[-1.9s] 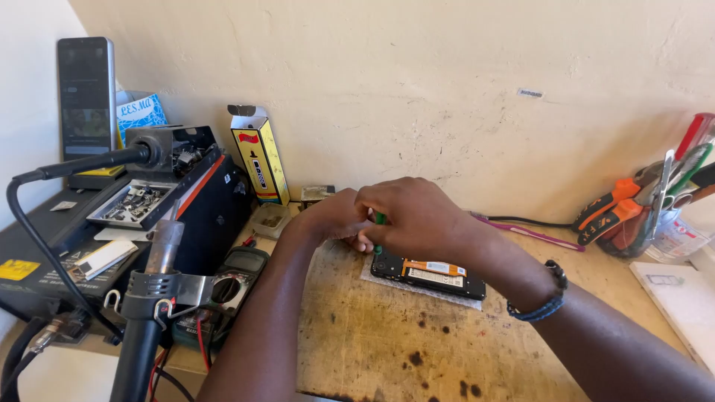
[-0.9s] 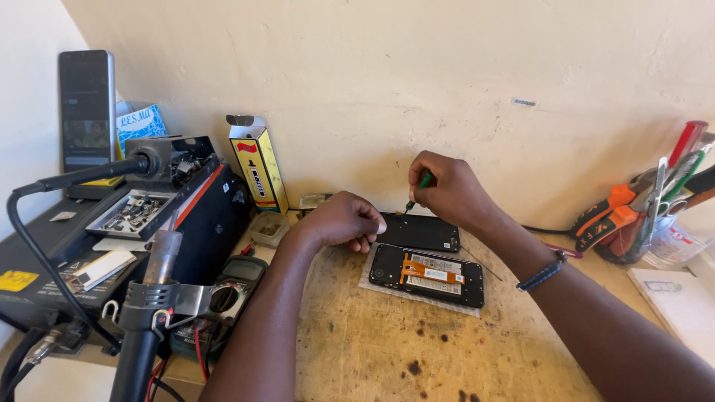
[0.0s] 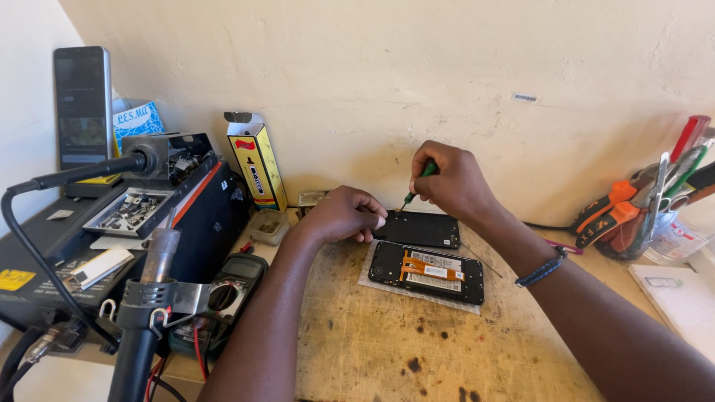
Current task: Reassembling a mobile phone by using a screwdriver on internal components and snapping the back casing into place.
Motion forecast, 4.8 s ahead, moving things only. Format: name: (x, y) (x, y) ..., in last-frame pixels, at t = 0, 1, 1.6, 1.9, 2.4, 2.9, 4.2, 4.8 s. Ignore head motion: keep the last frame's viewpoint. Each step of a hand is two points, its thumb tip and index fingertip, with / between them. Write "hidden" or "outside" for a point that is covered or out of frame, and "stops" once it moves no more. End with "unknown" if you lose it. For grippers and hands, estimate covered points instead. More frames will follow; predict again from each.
green-handled precision screwdriver: (418, 186) (416, 177) (418, 178) (417, 177) (401, 209) (397, 220) (390, 225) (392, 225)
right hand: (411, 186)/(415, 176) (419, 168)/(423, 163) (418, 172)/(421, 165) (418, 172)/(421, 165) (399, 212)/(398, 202) (396, 222)/(390, 217) (389, 216)/(383, 216) (389, 219)/(381, 216)

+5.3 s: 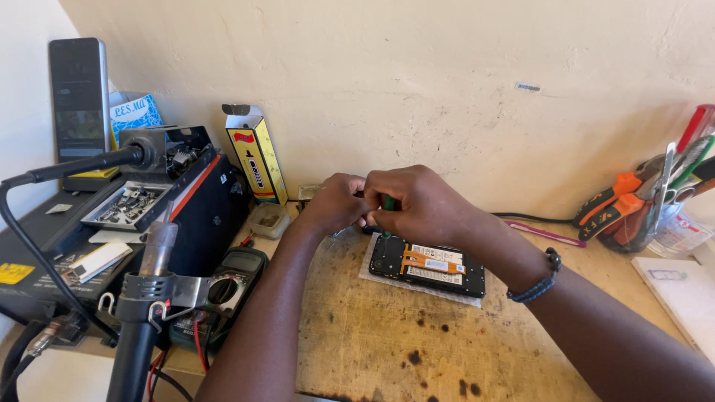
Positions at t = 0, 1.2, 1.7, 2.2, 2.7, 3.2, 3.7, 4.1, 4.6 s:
green-handled precision screwdriver: (387, 223) (386, 221) (389, 217) (388, 219) (388, 219) (388, 218) (388, 218) (436, 183) (447, 197)
left hand: (375, 210)/(381, 208) (377, 190)/(379, 200) (375, 190)/(381, 193) (375, 197)/(376, 200) (371, 196)/(368, 199) (376, 192)/(373, 193) (373, 193)/(378, 186) (381, 179)/(387, 187) (387, 200)/(398, 197)
right hand: (380, 211)/(373, 211) (372, 210)/(355, 200) (377, 213)/(375, 210) (380, 219)/(366, 211) (380, 215)/(373, 208) (377, 218)/(365, 204) (373, 215)/(366, 201) (436, 188)/(442, 150) (451, 199)/(461, 175)

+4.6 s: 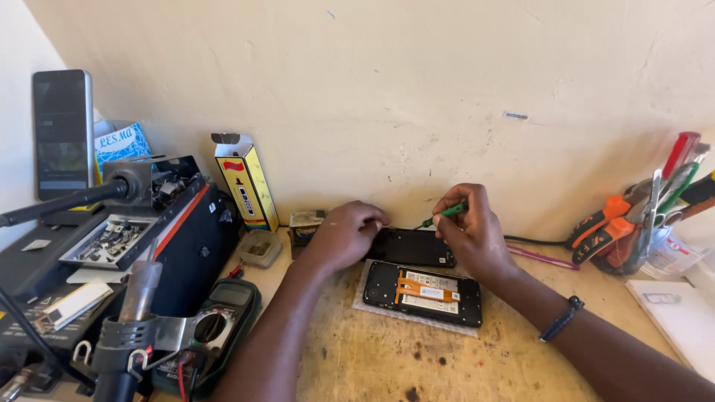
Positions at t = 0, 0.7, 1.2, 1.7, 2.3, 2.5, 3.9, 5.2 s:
green-handled precision screwdriver: (438, 218) (433, 221) (425, 225) (437, 215) (438, 213) (436, 212) (390, 215) (373, 232)
left hand: (378, 222)/(389, 218) (376, 227)/(387, 227) (377, 226)/(385, 226) (392, 239)/(396, 229) (391, 231)/(396, 226) (391, 230)/(396, 226) (364, 257)/(368, 257) (364, 270)/(365, 264)
right hand: (441, 220)/(451, 196) (433, 222)/(440, 202) (423, 228)/(428, 209) (440, 211)/(452, 194) (441, 209)/(454, 194) (438, 208)/(453, 194) (384, 218)/(377, 167) (368, 235)/(352, 191)

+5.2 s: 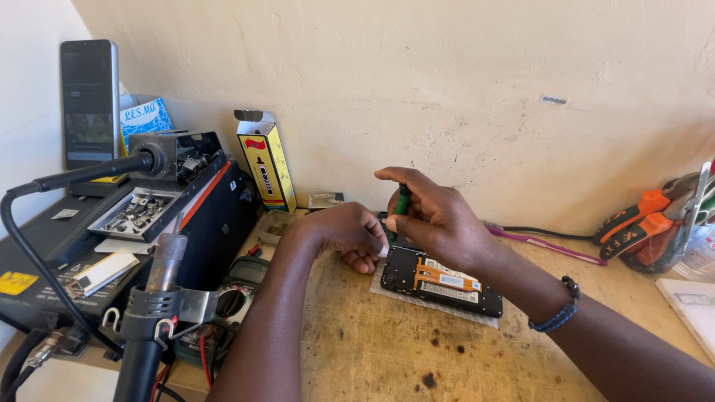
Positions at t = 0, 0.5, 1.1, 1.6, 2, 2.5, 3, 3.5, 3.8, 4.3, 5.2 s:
left hand: (384, 257)/(384, 252) (384, 256)/(383, 253) (384, 256)/(383, 252) (383, 256)/(383, 251) (385, 256)/(383, 251) (383, 259)/(379, 253) (385, 254)/(380, 252) (387, 256)/(381, 252) (388, 256)/(380, 250) (385, 255)/(382, 247) (383, 240)/(381, 234)
right hand: (392, 222)/(378, 176) (393, 219)/(385, 174) (392, 220)/(383, 178) (391, 225)/(377, 182) (390, 224)/(376, 180) (382, 222)/(366, 185) (384, 222)/(367, 188) (384, 219)/(370, 194) (380, 213)/(364, 193) (370, 211)/(360, 201) (379, 217)/(375, 207)

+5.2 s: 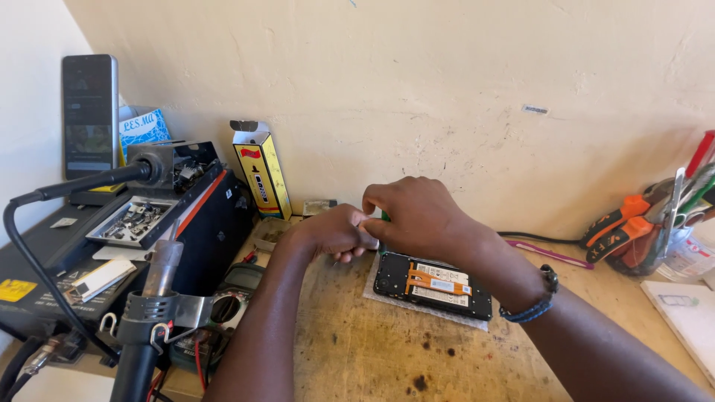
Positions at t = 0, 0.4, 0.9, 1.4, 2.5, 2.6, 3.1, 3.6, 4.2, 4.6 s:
green-handled precision screwdriver: (384, 232) (381, 231) (384, 231) (385, 231) (425, 204) (426, 203) (425, 191) stops
left hand: (377, 246)/(376, 240) (376, 226)/(375, 227) (368, 219)/(378, 224) (369, 236)/(374, 231) (380, 256)/(376, 253) (379, 243)/(379, 242) (389, 223)/(389, 217) stops
right hand: (373, 223)/(368, 213) (368, 227)/(362, 215) (374, 233)/(362, 218) (373, 227)/(370, 220) (419, 207)/(419, 199) (421, 206)/(422, 197) (427, 190)/(428, 182) stops

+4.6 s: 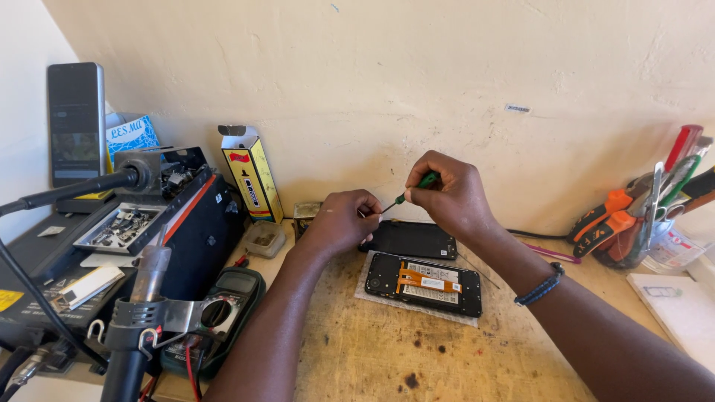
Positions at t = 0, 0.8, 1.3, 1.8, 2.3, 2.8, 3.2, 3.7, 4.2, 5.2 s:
green-handled precision screwdriver: (409, 193) (396, 214) (390, 224) (387, 224) (372, 224) stops
left hand: (376, 219)/(378, 215) (363, 212)/(369, 211) (363, 216)/(371, 213) (365, 221)/(371, 219) (372, 246)/(371, 242) (369, 248)/(367, 244) (368, 243)/(370, 241) (370, 244)/(368, 241) (368, 245)/(369, 245) (368, 247)/(371, 250)
right hand: (411, 190)/(410, 184) (397, 220)/(384, 202) (391, 227)/(379, 215) (386, 227)/(374, 217) (366, 216)/(354, 209) (360, 224)/(350, 207) (367, 217)/(345, 210) (363, 212)/(361, 203) (364, 221)/(346, 208) (366, 221)/(353, 205)

